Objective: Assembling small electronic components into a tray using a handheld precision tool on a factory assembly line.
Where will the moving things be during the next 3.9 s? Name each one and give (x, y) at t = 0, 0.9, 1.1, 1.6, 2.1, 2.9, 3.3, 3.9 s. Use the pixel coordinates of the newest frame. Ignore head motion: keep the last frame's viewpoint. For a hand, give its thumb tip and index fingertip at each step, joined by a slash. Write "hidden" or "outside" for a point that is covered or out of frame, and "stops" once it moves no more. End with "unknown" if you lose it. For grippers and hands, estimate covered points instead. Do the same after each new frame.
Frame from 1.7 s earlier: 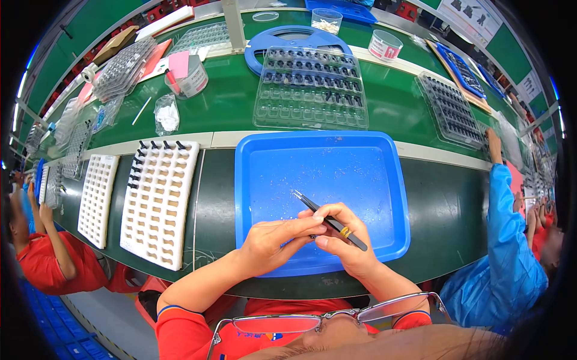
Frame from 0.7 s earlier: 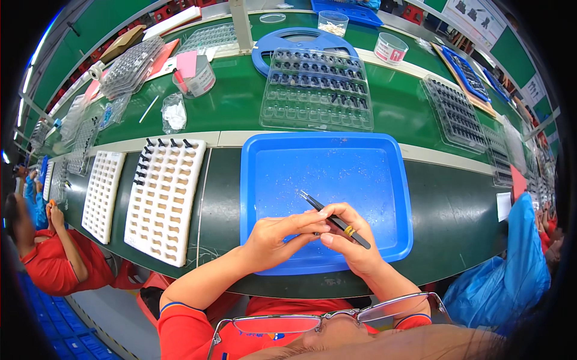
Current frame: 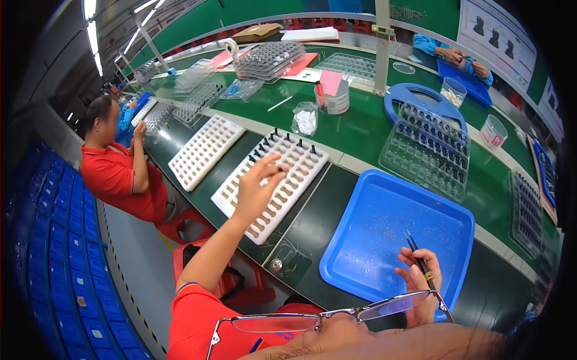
black tweezers with yellow band: (421, 262) (424, 268) (425, 268) (417, 268) (419, 268) (420, 268) (421, 266) (463, 264)
left hand: (282, 177)/(279, 157) (282, 142)/(274, 130) (286, 143)/(276, 127) (350, 271)/(388, 256) (392, 332)/(425, 318) (406, 335)/(456, 328) (418, 353)/(482, 341) (469, 163)/(465, 161)
right hand: (413, 267)/(417, 252) (413, 272)/(416, 256) (414, 273)/(417, 256) (401, 270)/(403, 255) (404, 274)/(408, 258) (406, 267)/(408, 255) (407, 266)/(410, 254) (455, 263)/(461, 249)

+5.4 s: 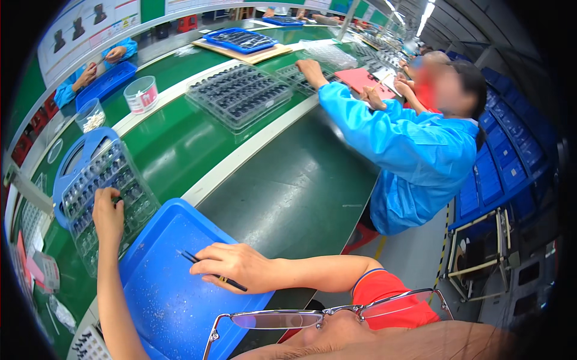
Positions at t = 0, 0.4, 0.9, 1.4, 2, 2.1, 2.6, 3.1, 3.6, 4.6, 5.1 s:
black tweezers with yellow band: (213, 272) (219, 269) (225, 263) (225, 276) (203, 319) (202, 324) (208, 321) (205, 319) (213, 327) (212, 290) (210, 290)
small black earbud component: (116, 200) (134, 180) (114, 254) hidden hidden hidden (192, 334) (191, 333) (198, 336) (182, 314) (184, 313)
left hand: (119, 203)/(115, 196) (127, 195)/(127, 185) (108, 277)/(105, 263) (134, 345)/(120, 337) (187, 331)/(182, 326) (188, 335)/(184, 330) (187, 336)/(187, 332) (175, 334)/(175, 333) (196, 342)/(187, 340) (174, 327)/(171, 319) (177, 326)/(173, 320)
right hand: (209, 279)/(201, 273) (214, 275)/(201, 270) (220, 267)/(206, 263) (208, 277)/(187, 267) (197, 332)/(185, 325) (201, 339)/(192, 330) (201, 335)/(195, 328) (207, 329)/(188, 324) (211, 345)/(201, 339) (205, 302)/(200, 296) (203, 304)/(198, 298)

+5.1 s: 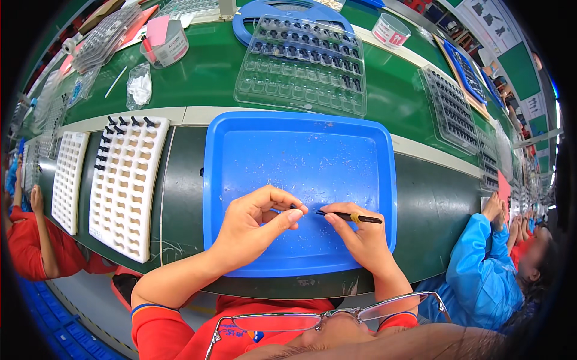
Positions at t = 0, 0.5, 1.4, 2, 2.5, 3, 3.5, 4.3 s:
black tweezers with yellow band: (348, 216) (345, 216) (356, 211) (359, 230) (356, 228) (360, 231) (364, 219) (368, 223)
small black earbud component: (294, 207) (293, 208) (292, 211) (298, 220) (301, 219) stops
right hand: (328, 219)/(328, 211) (326, 218)/(326, 210) (337, 216)/(330, 205) (348, 233)/(337, 220) (343, 232)/(333, 222) (347, 234)/(338, 224) (350, 221)/(342, 210) (350, 224)/(342, 213)

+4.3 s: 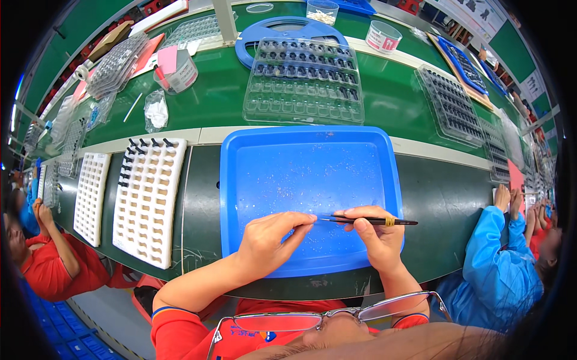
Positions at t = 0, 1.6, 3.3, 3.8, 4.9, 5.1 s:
black tweezers with yellow band: (371, 220) (357, 213) (348, 223) (368, 225) (363, 226) (363, 226)
small black earbud component: (311, 223) (286, 227) (301, 221) (307, 213) (307, 221) (308, 221)
left hand: (306, 227)/(308, 222) (290, 215)/(291, 206) (302, 211)/(305, 204) (304, 221)/(307, 202) (306, 228)/(307, 207) (306, 228)/(307, 207)
right hand: (354, 222)/(346, 213) (338, 215)/(331, 208) (329, 226)/(328, 218) (341, 225)/(338, 219) (350, 231)/(339, 221) (352, 230)/(341, 221)

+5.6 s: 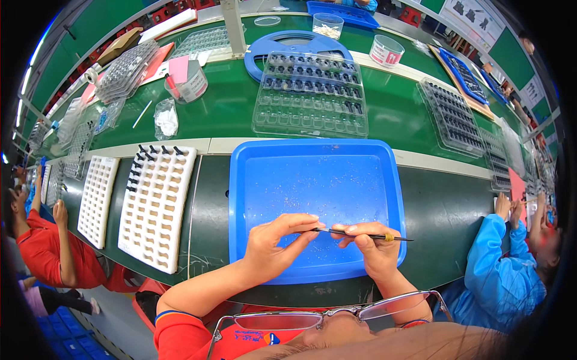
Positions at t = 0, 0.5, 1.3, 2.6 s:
black tweezers with yellow band: (368, 236) (368, 231) (368, 225) (349, 239)

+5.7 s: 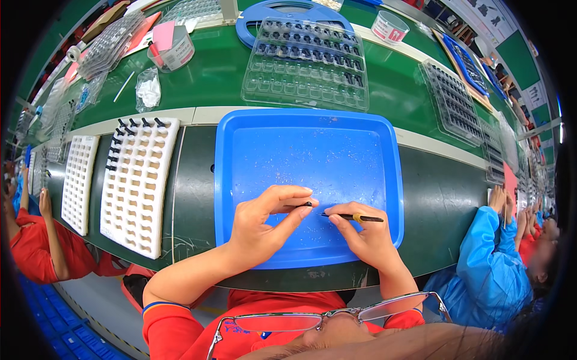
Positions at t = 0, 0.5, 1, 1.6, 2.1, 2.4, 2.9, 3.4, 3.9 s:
black tweezers with yellow band: (352, 217) (351, 218) (350, 219) (374, 212) (373, 223) (365, 224) (378, 202) (361, 210) (353, 215)
right hand: (333, 218)/(332, 214) (331, 221)/(331, 214) (330, 221)/(330, 213) (354, 215)/(348, 209) (347, 222)/(345, 212) (332, 226)/(334, 213) (359, 203)/(353, 191) (340, 215)/(337, 207) (334, 220)/(331, 212)

